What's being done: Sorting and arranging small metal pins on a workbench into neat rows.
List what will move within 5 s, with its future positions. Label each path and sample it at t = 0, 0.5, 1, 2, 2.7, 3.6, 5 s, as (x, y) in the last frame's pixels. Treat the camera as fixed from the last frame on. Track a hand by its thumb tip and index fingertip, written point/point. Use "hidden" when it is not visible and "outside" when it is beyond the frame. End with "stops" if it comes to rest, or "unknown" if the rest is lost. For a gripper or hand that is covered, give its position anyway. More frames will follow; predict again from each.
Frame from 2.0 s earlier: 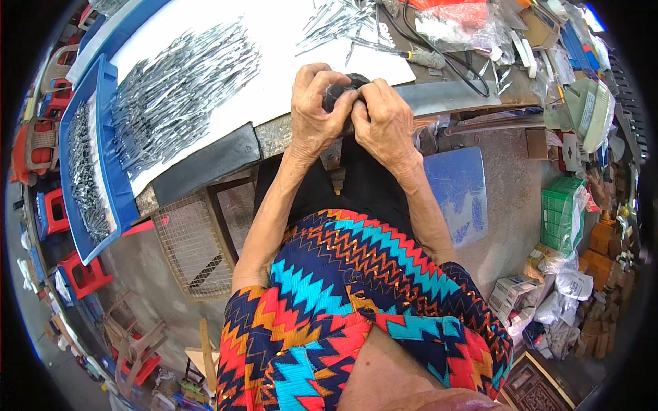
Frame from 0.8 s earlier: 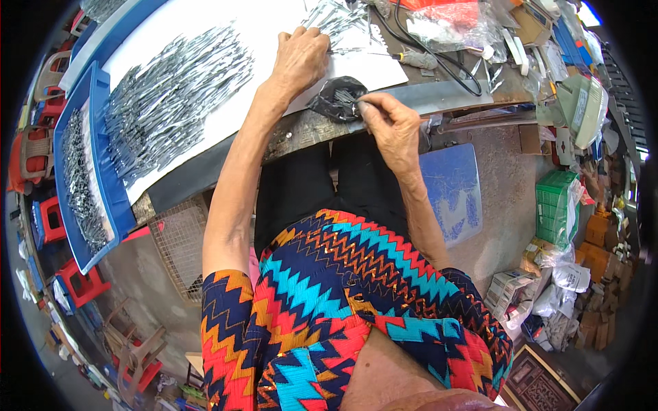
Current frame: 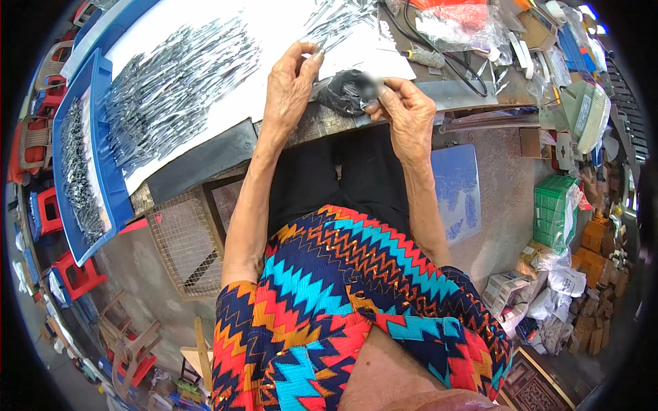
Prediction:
flat metal pin: (322, 45) (346, 97) (352, 106) (330, 62) (300, 62) (316, 106) (346, 136)
flat metal pin: hidden hidden hidden hidden (318, 58) (328, 85) (368, 117)
left hand: (322, 56)/(321, 55) (346, 105)/(351, 101) (352, 115)/(356, 111) (323, 71)/(323, 56) (309, 71)/(305, 50) (326, 102)/(337, 84) (359, 126)/(372, 130)
right hand: (381, 87)/(376, 84) (376, 69)/(363, 65) (380, 78)/(370, 76) (362, 93)/(365, 86) (364, 91)/(370, 87) (364, 89)/(370, 83) (389, 87)/(384, 85)

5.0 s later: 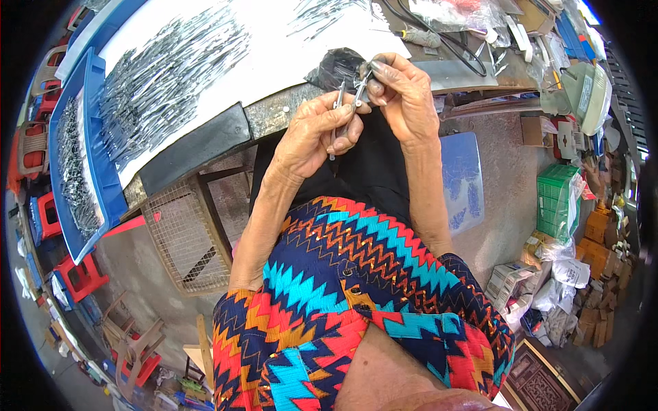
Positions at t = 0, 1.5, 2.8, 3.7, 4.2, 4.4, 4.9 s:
flat metal pin: (337, 115) (306, 96) hidden hidden hidden hidden hidden
flat metal pin: (360, 95) (321, 89) hidden hidden hidden hidden hidden
flat metal pin: hidden hidden hidden (314, 39) (346, 80) (352, 93) (354, 97)
left hand: (350, 105)/(365, 109) (320, 106)/(334, 102) (237, 60)/(247, 40) (303, 52)/(309, 37) (337, 96)/(343, 92) (344, 106)/(352, 104) (344, 111)/(351, 110)
right hand: (381, 63)/(375, 62) (361, 67)/(362, 64) (352, 77)/(360, 69) (363, 70)/(361, 61) (369, 64)/(360, 55) (375, 58)/(363, 53) (384, 64)/(370, 58)

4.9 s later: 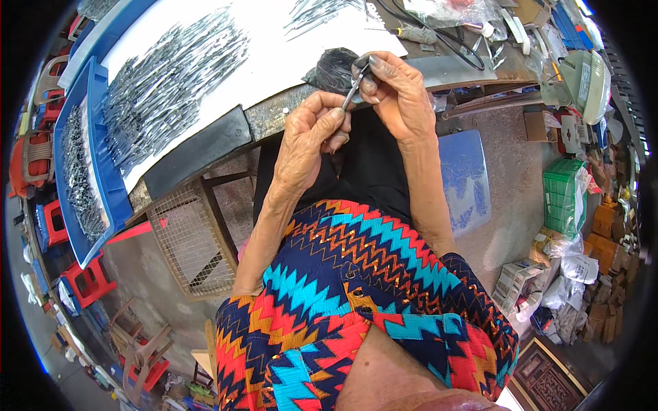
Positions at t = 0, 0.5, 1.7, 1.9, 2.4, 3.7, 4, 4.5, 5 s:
flat metal pin: (351, 96) (357, 112) (353, 113) (353, 113) (355, 116) hidden hidden hidden hidden
left hand: (342, 109)/(349, 108) (352, 129)/(349, 118) (355, 124)/(364, 133) (355, 124)/(365, 134) (355, 128)/(367, 139) (225, 84)/(227, 77) (256, 64)/(260, 53) (319, 27)/(322, 17) (290, 45)/(293, 32)
right hand: (379, 61)/(365, 56) (392, 67)/(378, 68) (377, 81)/(361, 82) (376, 81)/(362, 82) (371, 87)/(359, 89) (352, 73)/(356, 68) (353, 68)/(353, 63) (352, 73)/(354, 68) (356, 74)/(355, 68)

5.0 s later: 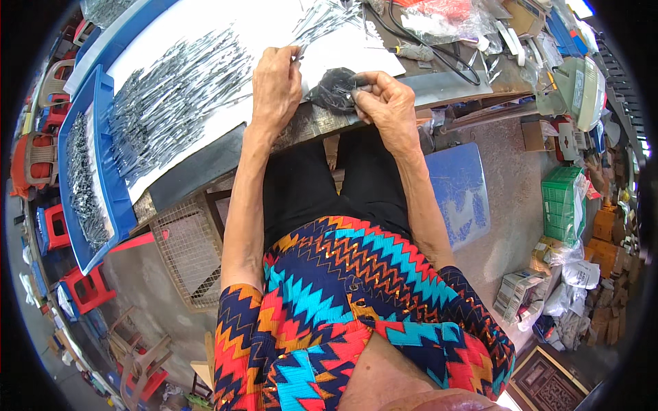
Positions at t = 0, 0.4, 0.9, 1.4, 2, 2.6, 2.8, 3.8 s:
flat metal pin: (299, 55) (336, 106) (344, 112) (346, 114) (349, 126) hidden hidden hidden
left hand: (293, 63)/(296, 51) (328, 111)/(336, 102) (337, 124)/(345, 115) (339, 127)/(347, 117) (342, 137)/(348, 128) (246, 111)/(252, 99) (233, 107)/(239, 94) (314, 34)/(318, 29)
right hand: (356, 93)/(355, 86) (365, 79)/(360, 76) (369, 84)/(361, 83) (369, 87)/(362, 87) (366, 108)/(363, 110) (357, 89)/(358, 86) stops

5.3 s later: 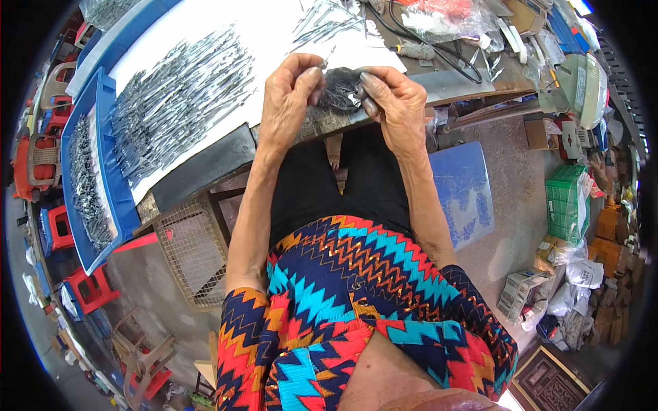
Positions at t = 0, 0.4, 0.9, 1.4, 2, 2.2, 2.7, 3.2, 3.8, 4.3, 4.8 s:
flat metal pin: (325, 62) (346, 106) (348, 113) (352, 123) (357, 127) (360, 129) (361, 135) (364, 140) (359, 139) (345, 133) hidden
left hand: (320, 70)/(325, 66) (337, 115)/(345, 113) (337, 123)/(344, 121) (342, 131)/(349, 130) (347, 134)/(352, 133) (354, 136)/(354, 133) (356, 143)/(353, 138) (360, 146)/(356, 141) (357, 146)/(352, 141) (342, 143)/(339, 135) (250, 121)/(250, 112)
right hand: (365, 79)/(359, 73) (372, 78)/(361, 76) (369, 85)/(359, 87) (369, 97)/(361, 103) (372, 108)/(364, 112) (371, 112)/(365, 113) (371, 120)/(365, 123) (374, 126)/(370, 128) (374, 131)/(372, 134) (363, 123)/(363, 126) (356, 90)/(357, 84)

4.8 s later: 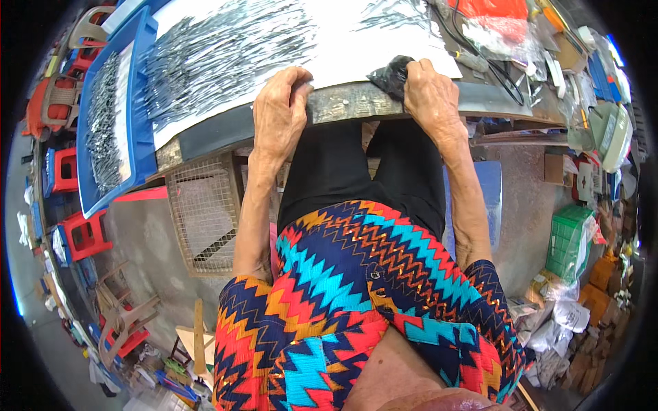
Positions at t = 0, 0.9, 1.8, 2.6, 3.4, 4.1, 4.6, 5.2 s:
flat metal pin: hidden hidden hidden (393, 67) (409, 100) (411, 108) (406, 113) (390, 104)
left hand: (305, 85)/(307, 76) (317, 56)/(320, 41) (358, 35)/(358, 31) (391, 84)/(399, 68) (401, 113)/(407, 114) (403, 118)/(409, 120) (400, 123)/(404, 123) (382, 113)/(384, 112)
right hand: (412, 82)/(413, 77) (405, 85)/(413, 78) (413, 81)/(415, 77) (402, 106)/(404, 106) (431, 86)/(424, 84) (436, 85)/(430, 87) (429, 94)/(427, 93) (419, 88)/(414, 89)

